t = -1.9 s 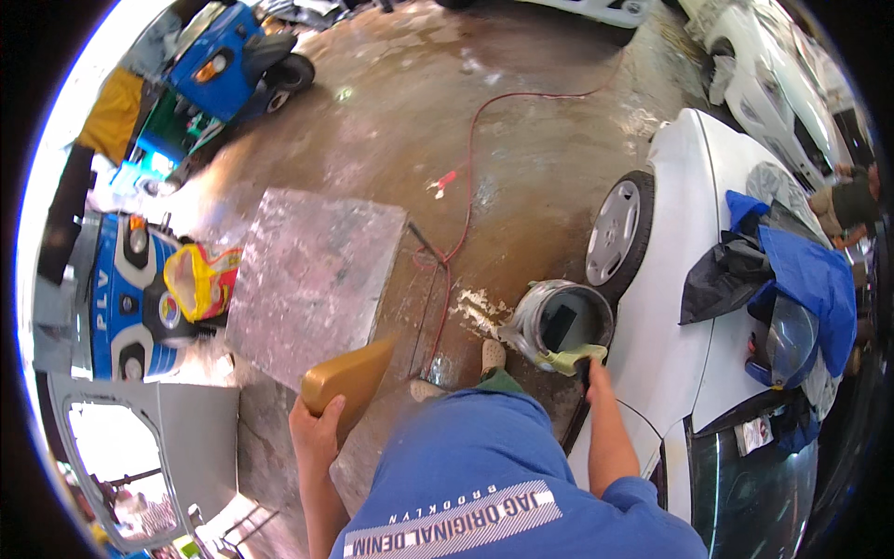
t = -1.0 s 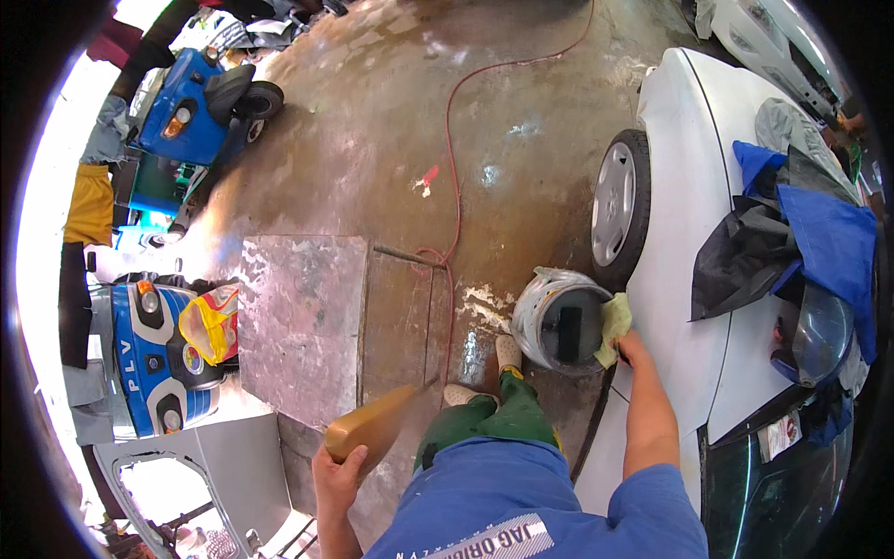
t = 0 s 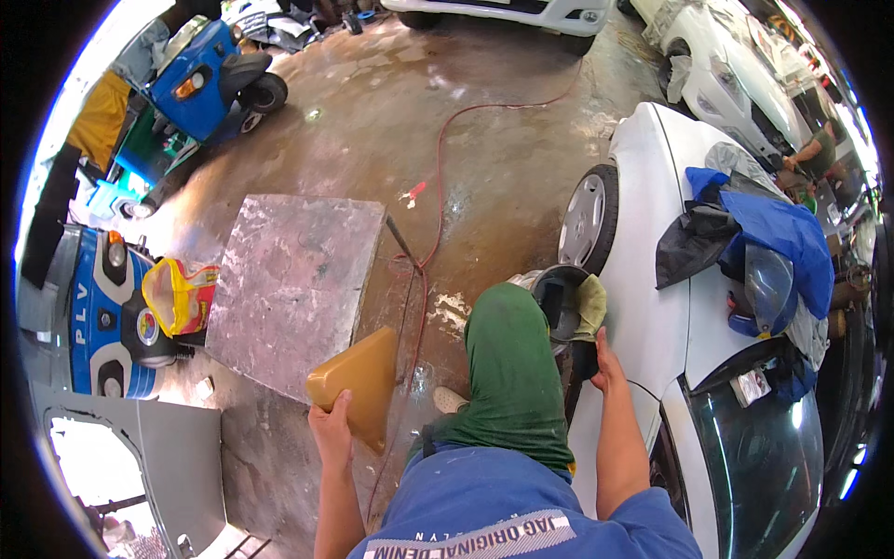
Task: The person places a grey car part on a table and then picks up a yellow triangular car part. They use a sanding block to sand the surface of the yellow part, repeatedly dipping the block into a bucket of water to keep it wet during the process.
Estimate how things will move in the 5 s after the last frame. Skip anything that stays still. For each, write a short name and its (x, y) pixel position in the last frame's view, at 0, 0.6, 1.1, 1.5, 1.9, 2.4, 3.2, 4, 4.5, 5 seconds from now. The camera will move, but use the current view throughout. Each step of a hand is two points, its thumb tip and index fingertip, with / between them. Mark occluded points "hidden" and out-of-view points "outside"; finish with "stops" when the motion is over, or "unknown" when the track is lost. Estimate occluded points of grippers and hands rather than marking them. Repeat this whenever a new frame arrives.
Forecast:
yellow triangular car part: (358, 380) (381, 366) (382, 332) (359, 324) (367, 339) (352, 330) (328, 313) (323, 309) (331, 318) (328, 324)
black sanding block: hidden hidden (563, 261) (407, 323) (433, 340) (422, 350) (387, 331) (396, 377) (409, 345) (415, 339)
left hand: (343, 392)/(341, 385) (344, 372)/(347, 360) (341, 340)/(352, 329) (323, 333)/(340, 319) (312, 339)/(329, 324) (382, 354)/(385, 342) (312, 362)/(328, 334) (312, 356)/(329, 330) (336, 360)/(339, 338) (349, 366)/(346, 344)
right hand: (602, 327)/(577, 336) (563, 310)/(563, 307) (561, 262)/(556, 257) (402, 329)/(405, 319) (413, 339)/(417, 344) (404, 348)/(401, 341) (367, 344)/(375, 336) (378, 363)/(390, 358) (388, 356)/(402, 352) (395, 350)/(410, 345)

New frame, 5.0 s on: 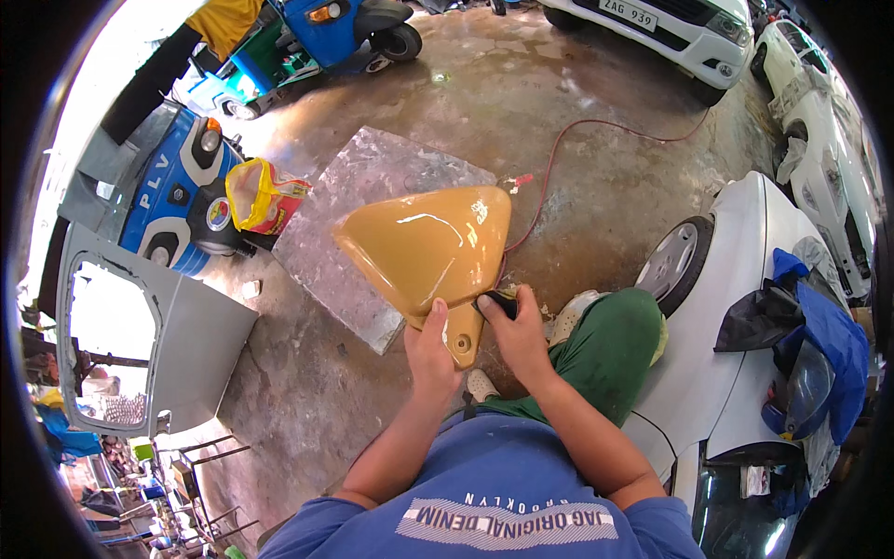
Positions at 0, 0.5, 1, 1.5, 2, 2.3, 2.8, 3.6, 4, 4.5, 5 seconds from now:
yellow triangular car part: (429, 256) (438, 263) (467, 272) (479, 273) (500, 296) (484, 273) (473, 295) (477, 306) (468, 316) (460, 305) (455, 301)
black sanding block: (501, 302) (480, 348) (459, 358) (473, 337) (486, 318) (480, 314) (495, 291) (479, 323) (493, 308) (470, 325) (509, 317)
left hand: (435, 301)/(437, 282) (421, 288)/(437, 277) (436, 300)/(459, 292) (442, 288)/(474, 289) (450, 292)/(481, 292) (466, 315)/(482, 297) (467, 333)/(463, 305) (462, 359)/(463, 326) (455, 339)/(457, 316) (435, 312)/(447, 299) (415, 302)/(435, 285)
right hand: (480, 305)/(494, 307) (464, 352)/(481, 337) (461, 367)/(464, 345) (467, 363)/(479, 346) (473, 316)/(473, 304) (475, 298)/(463, 301) (511, 302)/(497, 268) (493, 330)/(476, 303) (509, 313)/(490, 286) (482, 338)/(466, 312) (498, 326)/(503, 308)

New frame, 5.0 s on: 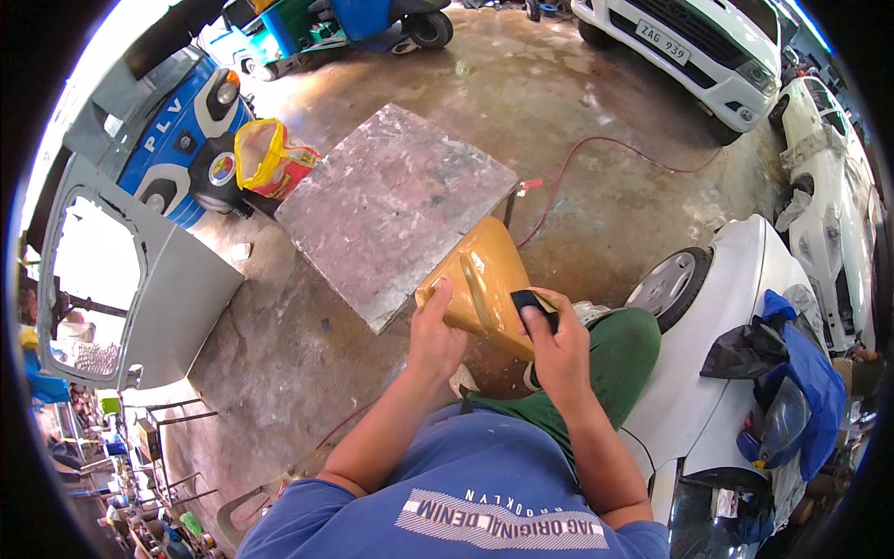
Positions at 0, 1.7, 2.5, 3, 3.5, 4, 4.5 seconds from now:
yellow triangular car part: (479, 286) (485, 252) (480, 252) (467, 265) (491, 284) stops
black sanding block: (534, 309) (507, 301) (511, 311) (522, 326) (524, 287) (555, 268) (521, 247)
left hand: (440, 280)/(460, 267) (476, 317)/(476, 286) (444, 292)/(455, 265) (408, 293)/(429, 263) (465, 336)/(472, 300) (442, 336)/(456, 299) (480, 339)/(491, 326)
right hand: (523, 316)/(528, 300) (492, 296)/(513, 288) (493, 309)/(517, 296) (505, 334)/(526, 313) (501, 288)/(531, 268) (549, 244)/(544, 240) (511, 239)/(515, 223)

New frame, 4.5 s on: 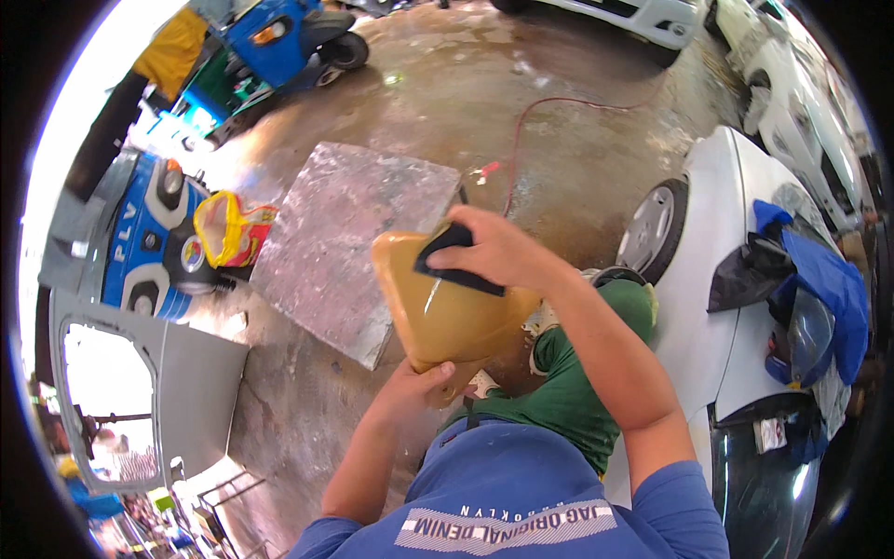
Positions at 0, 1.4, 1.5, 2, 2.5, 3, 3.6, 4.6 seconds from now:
yellow triangular car part: (447, 307) (514, 254) (522, 233) (436, 215) (381, 254) (357, 276) (365, 278) (386, 259)
black sanding block: (455, 260) (596, 285) (563, 261) (527, 255) (441, 307) (444, 310) (449, 313) (465, 287)
left hand: (445, 363)/(459, 342) (513, 275)/(522, 276) (521, 258)/(532, 259) (452, 242)/(458, 234) (395, 291)/(414, 271) (402, 316)/(409, 294) (409, 320)/(404, 295) (405, 310)/(408, 287)
right hand: (440, 257)/(444, 237) (590, 266)/(584, 269) (563, 256)/(557, 257) (524, 262)/(521, 247) (458, 323)/(428, 300) (444, 347)/(424, 323) (462, 329)/(436, 304) (443, 292)/(453, 293)

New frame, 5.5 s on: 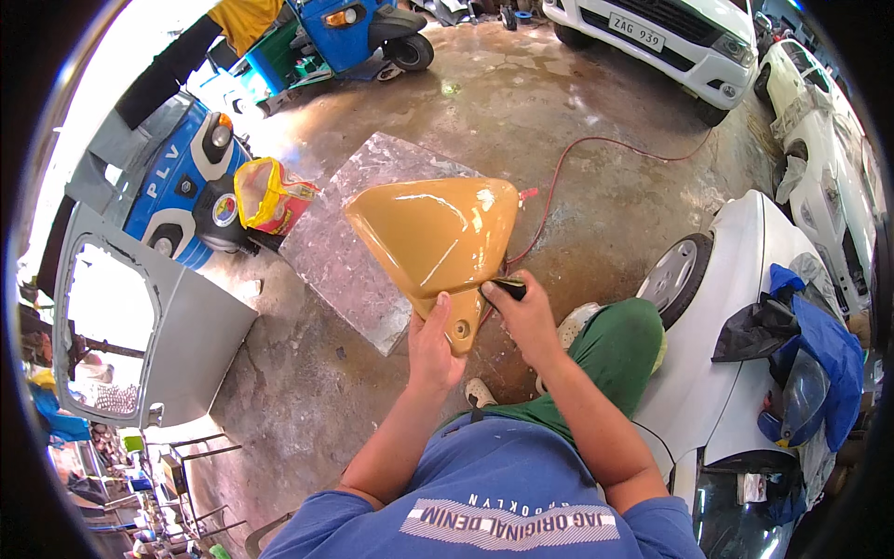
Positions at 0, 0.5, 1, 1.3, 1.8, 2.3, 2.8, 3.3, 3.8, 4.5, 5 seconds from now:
yellow triangular car part: (436, 245) (453, 237) (452, 241) (455, 242) (460, 256) (444, 248) (435, 234) (440, 231) (470, 269) (424, 276) (377, 269)
black sanding block: (508, 288) (488, 327) (512, 297) (491, 324) (524, 292) (507, 311) (488, 340) (489, 333) (521, 317) (520, 292) (542, 317)
left hand: (439, 294)/(440, 272) (426, 281)/(443, 264) (429, 286)/(444, 269) (426, 284)/(441, 268) (433, 294)/(448, 280) (431, 293)/(440, 276) (429, 281)/(436, 264) (437, 287)/(452, 266) (442, 298)/(459, 286) (453, 350)/(452, 307) (417, 316)/(403, 283)
right hand: (484, 293)/(490, 293) (471, 316)/(475, 312) (490, 290)/(492, 282) (476, 313)/(483, 311) (498, 287)/(503, 292) (480, 309)/(490, 312) (470, 336)/(479, 332) (472, 334)/(496, 322) (497, 329)/(525, 302) (500, 310)/(503, 290) (534, 302)/(534, 290)

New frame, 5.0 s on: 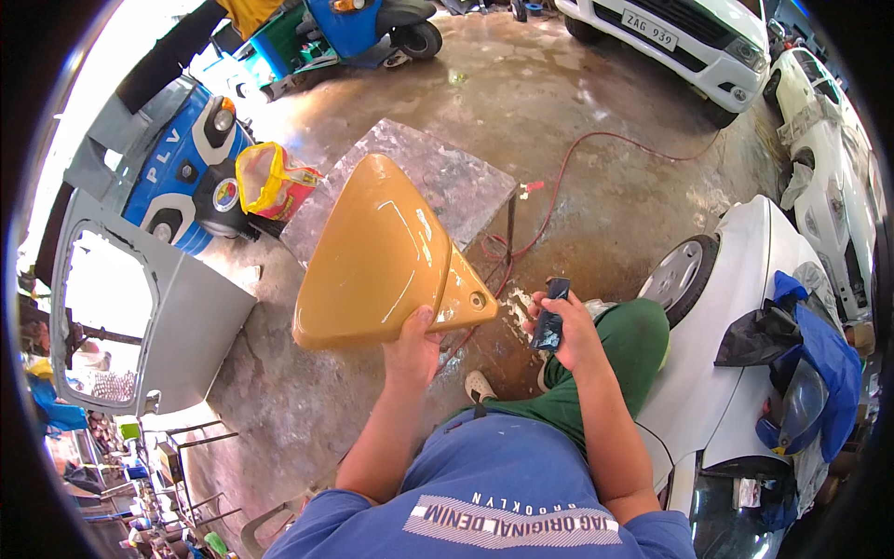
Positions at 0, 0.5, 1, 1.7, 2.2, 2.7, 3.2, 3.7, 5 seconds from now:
yellow triangular car part: (384, 263) (390, 270) (392, 272) (381, 280) (373, 281) (405, 286) (392, 286) (394, 261) (407, 281)
black sanding block: (550, 314) (486, 320) (492, 319) (462, 353) (497, 334) (454, 356) (516, 331) (486, 339) (489, 338)
left hand: (425, 313)/(410, 277) (446, 313)/(443, 296) (442, 322)/(444, 305) (443, 325)/(443, 313) (441, 329)/(434, 312) (435, 305)/(431, 285) (431, 307)/(425, 283) (441, 317)/(432, 284) (470, 341)/(469, 322)
right hand: (544, 300)/(543, 287) (497, 346)/(478, 305) (499, 342)/(478, 309) (483, 362)/(462, 326) (501, 352)/(482, 316) (480, 367)/(456, 333) (521, 348)/(504, 312) (507, 358)/(490, 317) (506, 346)/(493, 310)

